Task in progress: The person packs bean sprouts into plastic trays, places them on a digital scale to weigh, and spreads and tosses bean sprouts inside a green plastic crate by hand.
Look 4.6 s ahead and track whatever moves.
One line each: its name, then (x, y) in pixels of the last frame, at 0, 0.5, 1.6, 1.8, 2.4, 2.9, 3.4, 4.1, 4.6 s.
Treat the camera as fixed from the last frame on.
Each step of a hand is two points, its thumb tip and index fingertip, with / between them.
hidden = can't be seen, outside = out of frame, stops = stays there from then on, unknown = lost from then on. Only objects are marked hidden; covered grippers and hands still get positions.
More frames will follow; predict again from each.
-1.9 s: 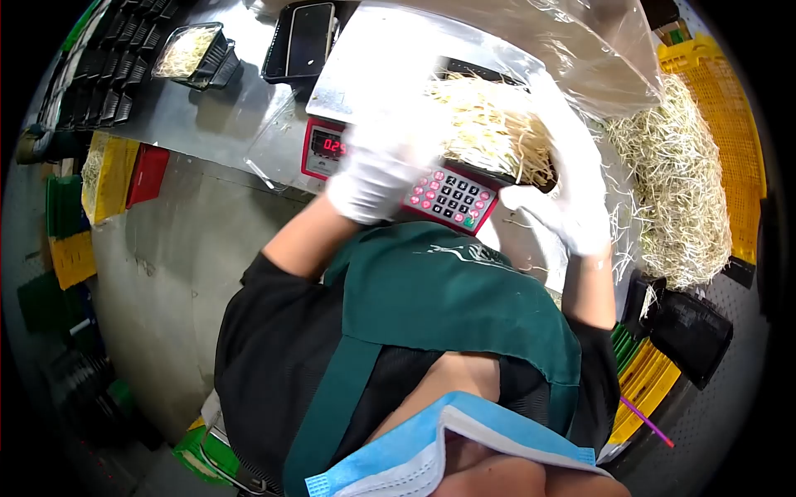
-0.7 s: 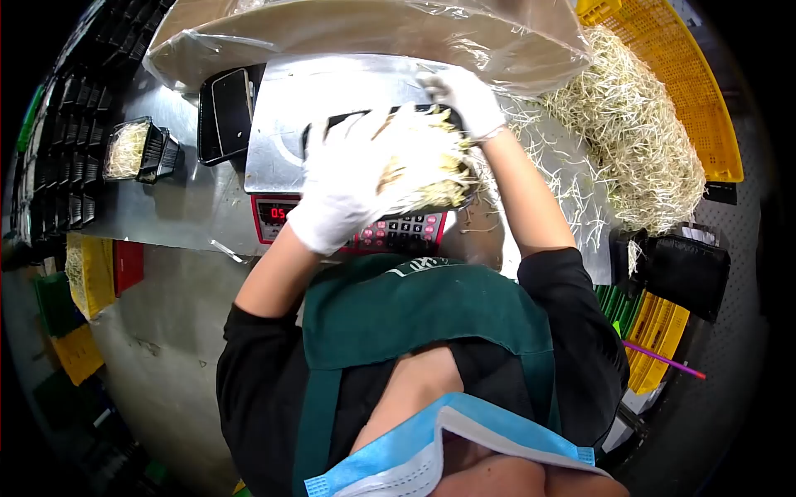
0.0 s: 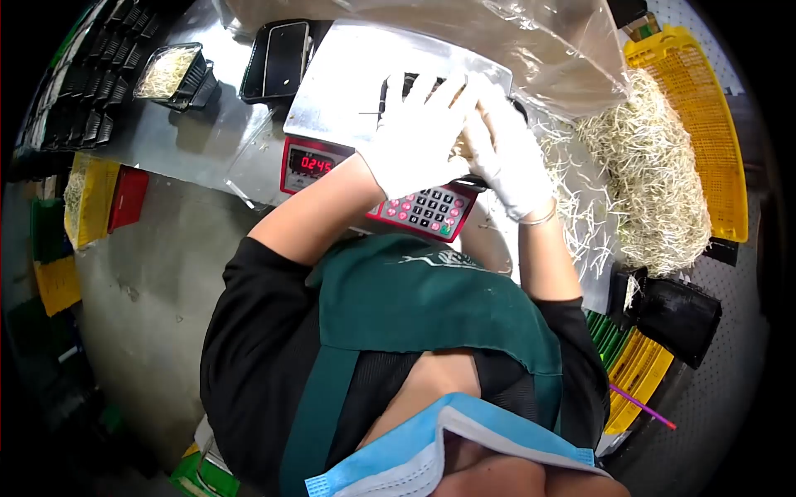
black tray full of bean sprouts: (448, 130) (448, 125) (446, 128) (446, 128) (446, 128) (443, 128) (433, 111) (427, 110) (252, 97)
clear plastic lid: hidden hidden (684, 125) (668, 154) (433, 183) (444, 127) (434, 111) (426, 110) (258, 95)
left hand: (468, 159)/(475, 90) (466, 155)/(467, 80) (353, 93)/(350, 81) (452, 90)/(468, 64) (383, 112)/(383, 76) (393, 64)/(385, 51) (381, 48)/(375, 36) (369, 114)/(382, 138) (226, 109)/(246, 94)
right hand: (463, 139)/(467, 96) (507, 48)/(516, 44) (678, 154)/(677, 138) (664, 182)/(665, 164) (521, 160)/(534, 107) (501, 89)/(502, 83) (485, 83)/(500, 69) (425, 56)/(460, 51) (513, 148)/(522, 114)

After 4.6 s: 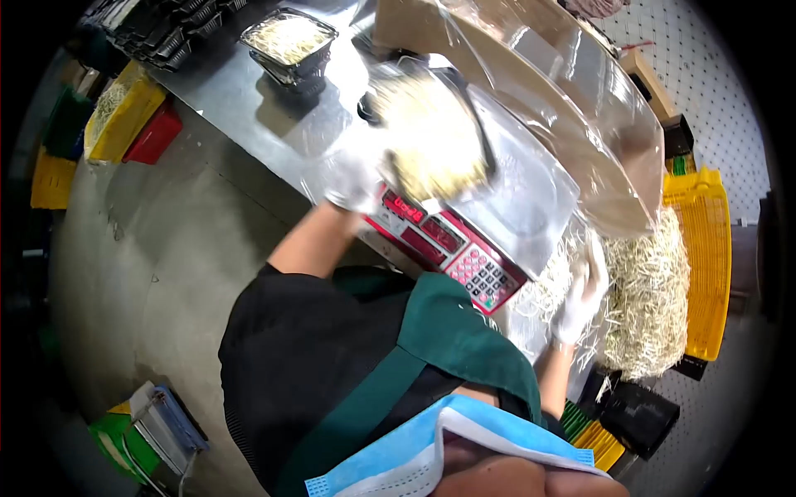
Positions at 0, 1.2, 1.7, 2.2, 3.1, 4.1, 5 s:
black tray full of bean sprouts: (429, 134) (302, 16) stops
black tray partly filled with sprouts: hidden (602, 382) (597, 308) (557, 221) (557, 221) (591, 297) (535, 197)
left hand: (395, 127)/(413, 124) (575, 312)/(576, 304) (595, 298)/(594, 280) (570, 294)/(592, 280) (552, 301)/(564, 293) (558, 273)/(573, 245) (555, 277)/(562, 257)
right hand: (581, 263)/(594, 239) (594, 389)/(592, 394) (604, 364)/(624, 345) (552, 331)/(578, 313) (569, 304)/(568, 286) (614, 327)/(633, 300) (566, 286)/(565, 272)

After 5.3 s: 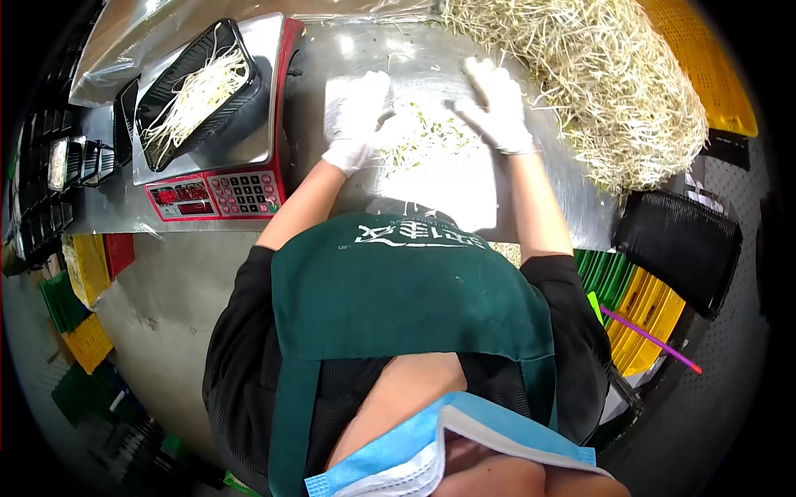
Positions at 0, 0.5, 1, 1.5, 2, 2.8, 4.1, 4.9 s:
handful of bean sprout scraps: (425, 137) (420, 153) (419, 187) (590, 172) hidden hidden hidden hidden
heap of bean sprouts: (597, 84) (597, 84) (597, 84) (597, 84) (597, 84) (561, 13) (553, 64) (524, 95)
left hand: (403, 117)/(392, 85) (401, 180)/(404, 135) (405, 196)/(399, 160) (407, 165)/(405, 129) (511, 266)/(523, 256) (411, 131)/(415, 98) (475, 61)/(472, 15) (403, 157)/(428, 124)
right hand: (455, 103)/(464, 71) (428, 170)/(436, 132) (415, 213)/(434, 157) (606, 194)/(599, 147) (737, 269)/(739, 258) unknown

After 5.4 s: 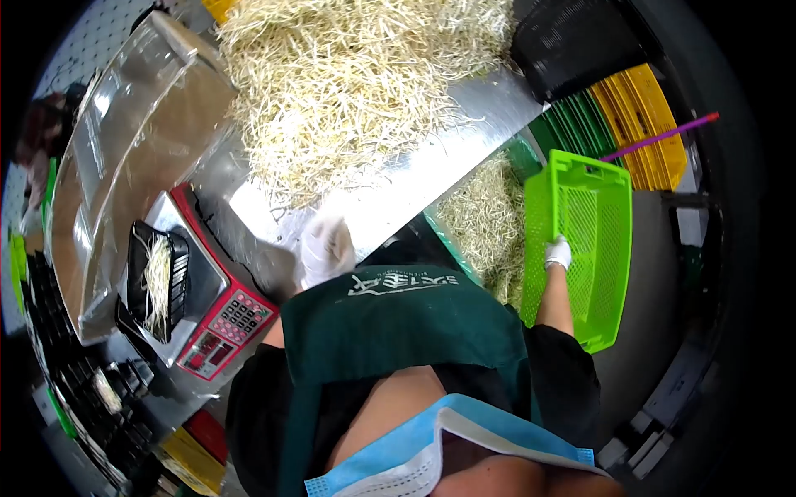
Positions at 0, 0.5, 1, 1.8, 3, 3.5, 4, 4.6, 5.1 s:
light green plastic crate: (580, 248) (537, 252) (528, 256) (516, 217) stops
heap of bean sprouts: (342, 87) (342, 87) (342, 87) (342, 87) (355, 56) (349, 65) (356, 30) (344, 5) (327, 10)
left hand: (342, 229)/(343, 212) (443, 266)/(464, 240) (454, 266)/(459, 260) (268, 173)/(238, 170) (355, 113)/(341, 105) (299, 80)/(295, 94) (447, 161)/(431, 166) (314, 27)/outside (277, 23)/(252, 9)
right hand: (545, 242)/(550, 239) (475, 287)/(477, 270) (575, 315)/(573, 324) (504, 167)/(519, 138) (538, 161)/(546, 142) (370, 76)/(394, 68) (542, 165)/(549, 152) (360, 52)/(367, 8) (283, 28)/(293, 5)

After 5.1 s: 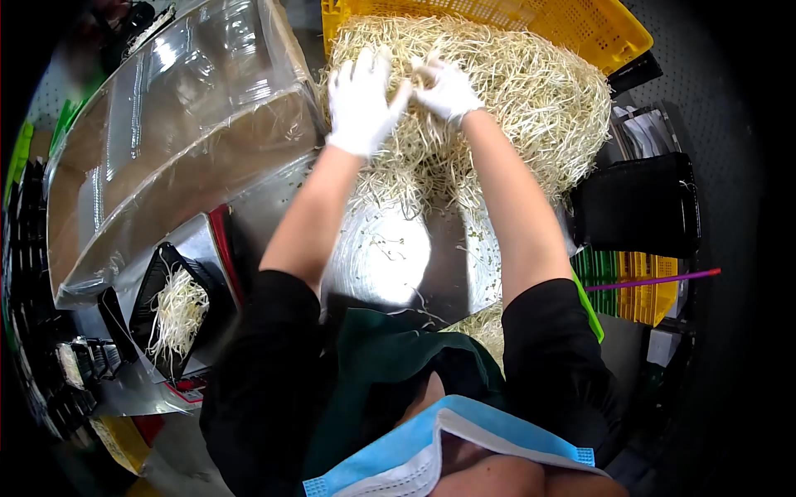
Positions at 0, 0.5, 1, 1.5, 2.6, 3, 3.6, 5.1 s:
heap of bean sprouts: (460, 106) (452, 126) (447, 135) (452, 176) (504, 329) stops
left hand: (404, 90)/(385, 55) (402, 192)/(379, 156) (380, 177)/(361, 159) (392, 163)/(376, 142) (497, 237)/(490, 224) (453, 143)/(427, 110) (452, 180)/(452, 165) (459, 271)/(445, 224)
right hand: (402, 93)/(418, 66) (447, 205)/(454, 169) (413, 166)/(434, 138) (505, 224)/(535, 204) (552, 337)/(571, 323) (536, 215)/(558, 200) (432, 216)/(471, 190) (510, 253)/(521, 226)

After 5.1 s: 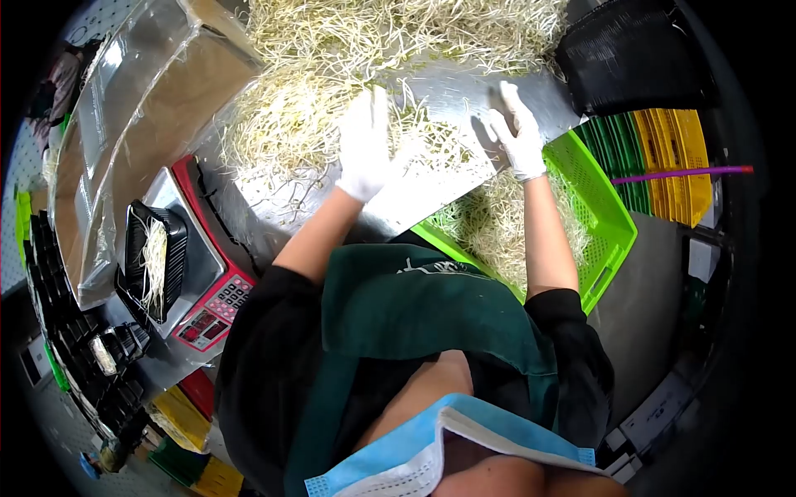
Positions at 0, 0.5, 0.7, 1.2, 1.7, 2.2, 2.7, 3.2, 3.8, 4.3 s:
light green plastic crate: (525, 221) (525, 221) (525, 221) (525, 221) (547, 230) (563, 245) (584, 291) (635, 325) (631, 334) (617, 326)
heap of bean sprouts: (512, 224) (512, 224) (512, 224) (512, 224) (512, 224) (519, 225) (534, 271) (598, 287) (579, 299) (570, 290)
left hand: (417, 146)/(383, 98) (448, 108)/(441, 77) (429, 70)/(409, 38) (462, 122)/(442, 80) (500, 180)/(507, 144) (462, 266)/(470, 242) (529, 239)/(539, 214) (597, 197)/(581, 206) (572, 178)/(565, 193) (580, 177)/(564, 186)
right hand: (479, 117)/(489, 88) (563, 201)/(566, 188) (566, 251)/(569, 240) (550, 278)/(555, 269) (574, 289)/(583, 285) (595, 279)/(588, 282) (584, 336)/(578, 339) (624, 377)/(616, 371) (621, 392)/(613, 386) (611, 379)/(602, 374)

